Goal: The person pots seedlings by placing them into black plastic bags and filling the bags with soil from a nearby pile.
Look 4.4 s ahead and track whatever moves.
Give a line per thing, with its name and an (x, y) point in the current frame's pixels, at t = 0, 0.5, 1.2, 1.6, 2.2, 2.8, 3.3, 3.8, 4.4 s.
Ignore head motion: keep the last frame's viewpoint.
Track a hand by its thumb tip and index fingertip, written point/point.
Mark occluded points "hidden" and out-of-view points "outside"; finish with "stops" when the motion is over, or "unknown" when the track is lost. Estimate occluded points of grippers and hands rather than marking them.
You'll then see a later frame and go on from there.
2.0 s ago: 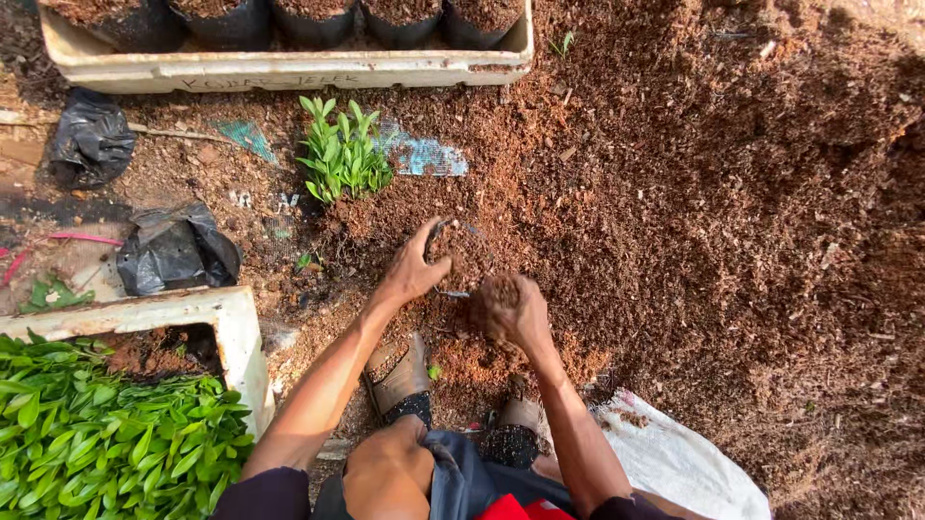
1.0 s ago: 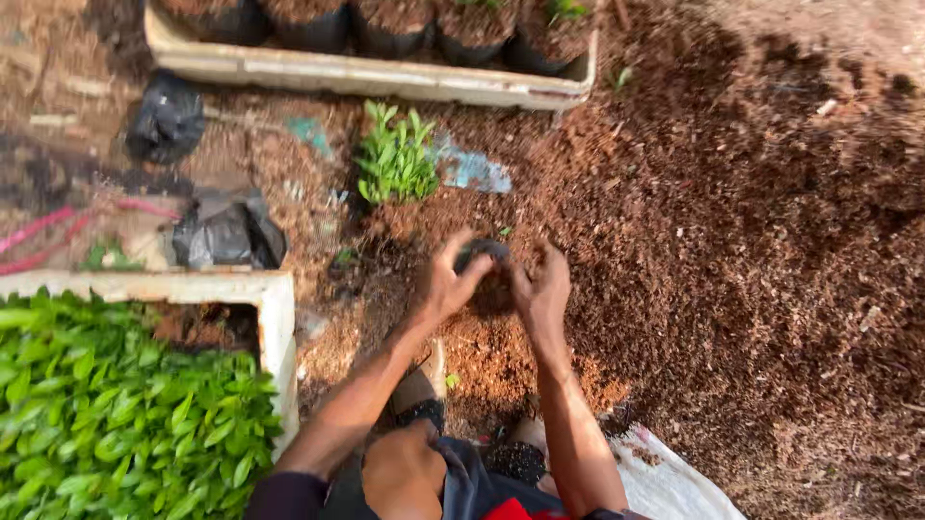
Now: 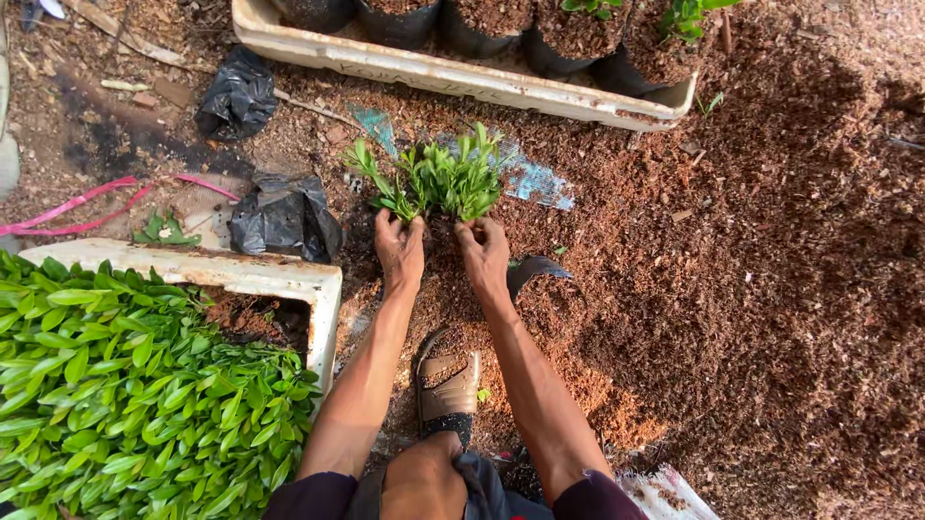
small green seedling: hidden hidden hidden hidden (395, 219) (409, 230) (467, 260) (493, 268) (527, 278)
bunch of green seedlings: (445, 179) (446, 181) (448, 178) (468, 178) stops
left hand: (418, 220)/(398, 205) (447, 227)/(422, 216) (439, 230)/(433, 219) (457, 222)/(444, 204) (415, 222)/(418, 223) (423, 250)/(415, 244) (469, 289)/(461, 272) (507, 301)/(496, 274) (543, 300)/(533, 263)
right hand: (463, 226)/(466, 231) (471, 236)/(475, 241) (500, 232)/(500, 236) (478, 241)/(474, 246) (490, 217)/(489, 223) (446, 253)/(447, 253) (481, 302)/(482, 285) (504, 315)/(506, 298) (532, 328)/(544, 304)

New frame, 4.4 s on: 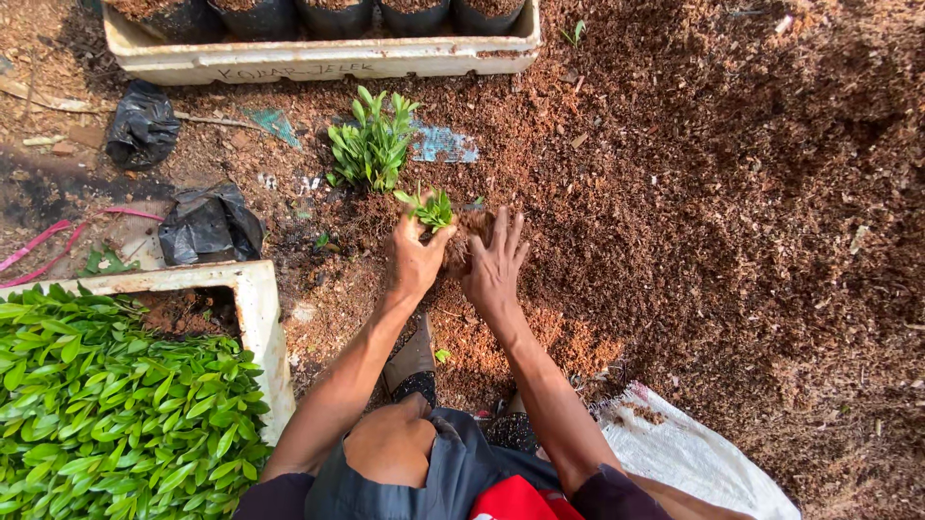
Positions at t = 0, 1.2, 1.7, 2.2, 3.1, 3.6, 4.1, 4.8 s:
small green seedling: (432, 211) (449, 215) (464, 215) (464, 232) (469, 243) (471, 271) (466, 243) (464, 281)
left hand: (452, 228)/(435, 196) (468, 228)/(448, 185) (469, 235)/(467, 194) (475, 242)/(475, 225) (475, 250)/(477, 231) (470, 251)/(472, 226) (460, 245)/(464, 213) (460, 241)/(473, 228)
right hand: (468, 271)/(472, 245) (464, 246)/(476, 224) (470, 245)/(472, 232) (481, 248)/(472, 243) (560, 263)/(559, 250) (498, 247)/(484, 220) (493, 245)/(493, 240) (487, 255)/(490, 240)

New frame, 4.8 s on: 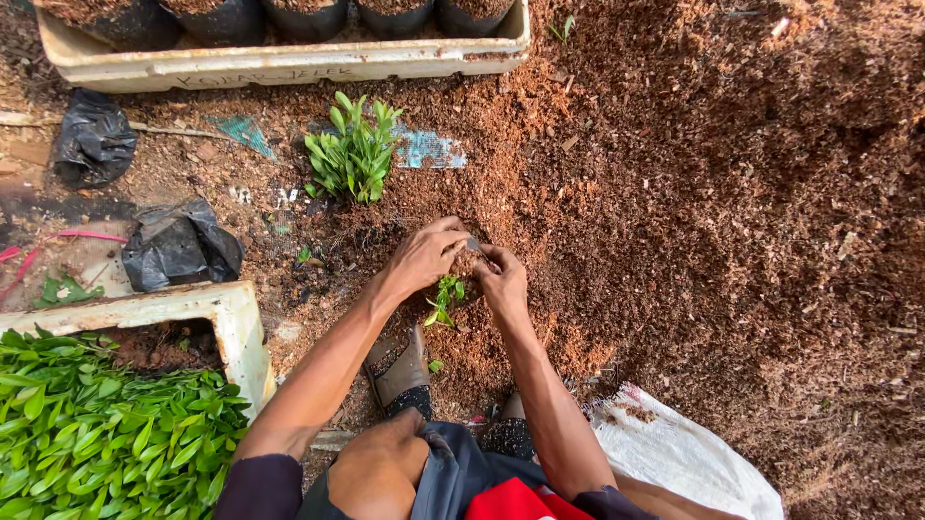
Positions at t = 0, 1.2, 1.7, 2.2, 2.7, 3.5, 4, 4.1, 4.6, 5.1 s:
left hand: (451, 252)/(463, 237) (431, 258)/(456, 232) (432, 252)/(453, 219) (430, 263)/(446, 224) (438, 252)/(447, 222) (450, 299)/(453, 269) (434, 284)/(452, 274) (438, 283)/(457, 266) (446, 284)/(439, 235) (443, 240)/(440, 196)
right hand: (479, 266)/(481, 250) (467, 270)/(466, 258) (468, 260)/(468, 247) (467, 255)/(463, 248) (463, 273)/(472, 249) (495, 293)/(498, 268) (476, 295)/(472, 282) (460, 294)/(467, 274) (483, 303)/(500, 269) (490, 284)/(489, 262)

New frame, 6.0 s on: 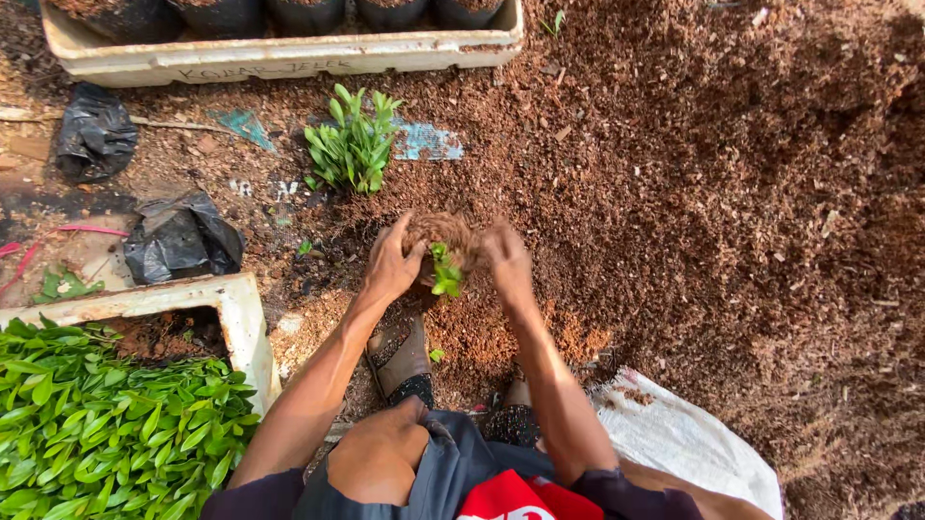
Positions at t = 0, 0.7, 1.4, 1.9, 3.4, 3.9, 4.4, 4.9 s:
black plastic planting bag: (437, 253) (448, 266) (454, 265) (451, 265) (445, 264) (450, 277) (446, 269) (452, 275)
small green seedling: (444, 272) (444, 272) (444, 251) (449, 249) (453, 265) (453, 265) (455, 273) (456, 276)
left hand: (426, 252)/(413, 214) (453, 269)/(450, 244) (455, 264)/(445, 252) (442, 260)/(445, 249) (425, 254)/(404, 230) (451, 222)/(448, 197) (428, 243)/(417, 228) (437, 228)/(418, 199)
right hand: (488, 240)/(501, 222) (484, 290)/(481, 284) (485, 242)/(484, 248) (459, 273)/(464, 257) (495, 268)/(486, 260) (500, 266)/(489, 252) (476, 255)/(484, 242) (486, 293)/(494, 272)

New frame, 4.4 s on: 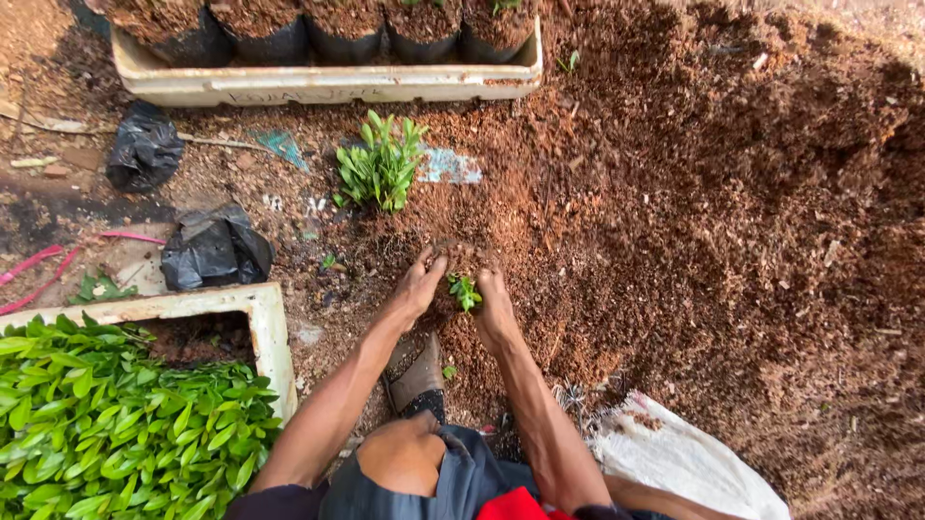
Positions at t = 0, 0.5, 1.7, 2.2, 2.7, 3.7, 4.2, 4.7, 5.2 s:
black plastic planting bag: (457, 286) (462, 291) outside outside outside hidden hidden hidden hidden
small green seedling: (464, 290) (466, 292) outside outside outside hidden hidden hidden hidden
white woven sack: (682, 456) (682, 456) (682, 456) (682, 456) (682, 456) (682, 456) (682, 456) (682, 456) outside
left hand: (440, 261)/(429, 247) (450, 246)/(432, 219) (326, 211)/(310, 162) (335, 214)/(318, 164) (329, 215)/(316, 162) (392, 296)/(402, 272) (457, 333)/(440, 289) (490, 329)/(497, 289) (674, 385)/(709, 372)
right hand: (486, 273)/(493, 262) (495, 309)/(502, 290) outside outside outside (403, 255)/(413, 225) (589, 336)/(584, 295) (639, 476)/(632, 471) outside

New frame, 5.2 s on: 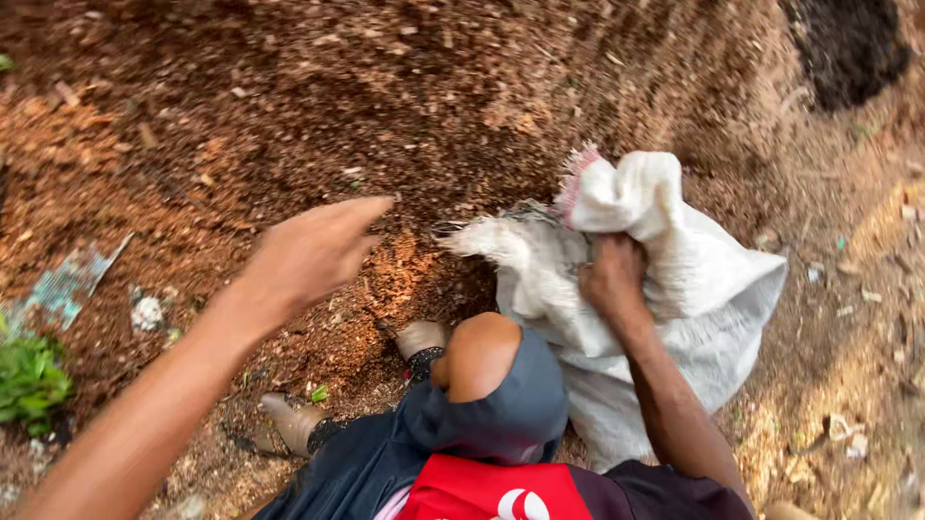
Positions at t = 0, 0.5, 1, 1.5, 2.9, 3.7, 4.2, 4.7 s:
white woven sack: (653, 300) (663, 303) (655, 289) (652, 292) (679, 315) (696, 326) (717, 327) (666, 315)
left hand: (369, 247)/(380, 202) (548, 295)/(516, 230) (546, 294)/(507, 208) (496, 248)/(503, 227) (585, 248)/(597, 229) (649, 304)/(664, 280) (688, 346)/(709, 318) (633, 360)/(666, 338)
right hand: (581, 265)/(596, 230) (560, 337)/(578, 303) (578, 347)/(588, 336) (608, 354)/(609, 336) (590, 301)/(578, 292) (590, 264)/(589, 255) (597, 295)/(602, 283) (582, 316)/(590, 299)

